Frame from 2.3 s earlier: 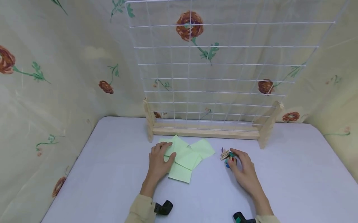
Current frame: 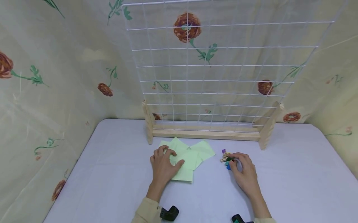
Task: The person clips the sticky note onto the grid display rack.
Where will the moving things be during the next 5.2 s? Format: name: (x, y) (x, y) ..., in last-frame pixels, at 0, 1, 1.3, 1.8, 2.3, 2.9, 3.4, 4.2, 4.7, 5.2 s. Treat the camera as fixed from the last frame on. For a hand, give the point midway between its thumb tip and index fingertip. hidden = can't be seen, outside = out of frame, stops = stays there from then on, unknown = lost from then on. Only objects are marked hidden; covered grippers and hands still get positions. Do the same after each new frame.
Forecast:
light green sticky note: (186, 160) (184, 139) (183, 131) (180, 119) (179, 112) (178, 106) (178, 99) (179, 84) (177, 78) (178, 76)
wooden clip with dark green heart: (229, 160) (230, 158) (231, 157) (234, 158) (236, 158) (234, 157) (221, 145) (217, 122) (214, 108) (213, 100)
left hand: (186, 155) (182, 136) (180, 130) (178, 122) (178, 116) (176, 113) (175, 105) (176, 92) (174, 86) (176, 83)
right hand: (233, 156) (234, 155) (236, 154) (240, 152) (241, 152) (239, 151) (229, 141) (223, 120) (220, 107) (220, 100)

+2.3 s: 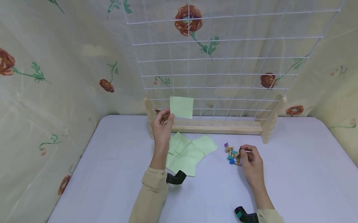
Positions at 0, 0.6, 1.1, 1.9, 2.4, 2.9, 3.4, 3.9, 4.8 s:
light green sticky note: (181, 107) (180, 102) (179, 94) (181, 79) (179, 73) (179, 71) (182, 69) (182, 66) (182, 62)
wooden clip with dark green heart: (239, 152) (236, 151) (223, 139) (219, 116) (216, 102) (215, 94) (215, 87) (213, 77) (210, 56)
left hand: (180, 112) (177, 108) (176, 100) (178, 87) (176, 81) (178, 78) (179, 76) (178, 74) (178, 71)
right hand: (244, 146) (241, 145) (231, 136) (225, 115) (222, 102) (222, 94) (221, 88) (219, 78) (217, 55)

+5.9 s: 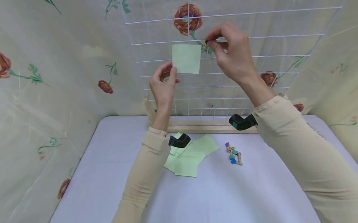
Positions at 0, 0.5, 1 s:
wooden clip with dark green heart: (205, 45) (204, 40) (201, 39)
right hand: (214, 45) (212, 39) (209, 39)

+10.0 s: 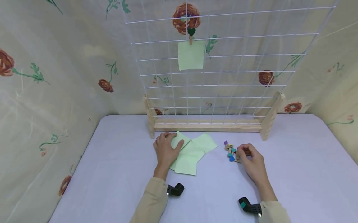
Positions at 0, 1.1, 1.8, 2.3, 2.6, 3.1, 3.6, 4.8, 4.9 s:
light green sticky note: hidden (171, 140) (166, 137) (163, 136) (164, 136) (166, 135) (167, 134) (169, 135) (170, 135)
wooden clip with blue heart: (233, 160) (233, 160) (233, 160) (233, 160) (233, 160) (233, 160) (233, 160) (233, 153) (233, 152)
left hand: (186, 135) (182, 133) (176, 131) (172, 131) (170, 130) (170, 129) (171, 129) (173, 130) (174, 130)
right hand: (241, 146) (241, 146) (241, 146) (239, 147) (239, 148) (238, 148) (236, 150) stops

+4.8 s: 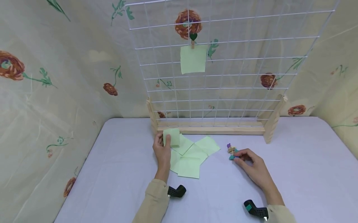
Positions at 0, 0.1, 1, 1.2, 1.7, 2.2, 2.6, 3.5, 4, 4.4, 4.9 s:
light green sticky note: (172, 138) (173, 137) (180, 136) (184, 133) (197, 121) (202, 113) (209, 104) (218, 92) (222, 88) (226, 82) (229, 78)
wooden clip with blue heart: (236, 155) (236, 155) (237, 153) (238, 152) (240, 147) (239, 133) (241, 120) (245, 99) (248, 90) (251, 80) (250, 72)
left hand: (175, 132) (177, 132) (183, 130) (186, 127) (198, 116) (203, 108) (208, 100) (216, 89) (219, 85) (222, 80) (225, 76)
right hand: (238, 153) (238, 153) (241, 150) (242, 148) (241, 143) (242, 131) (245, 118) (249, 99) (252, 89) (255, 80) (255, 72)

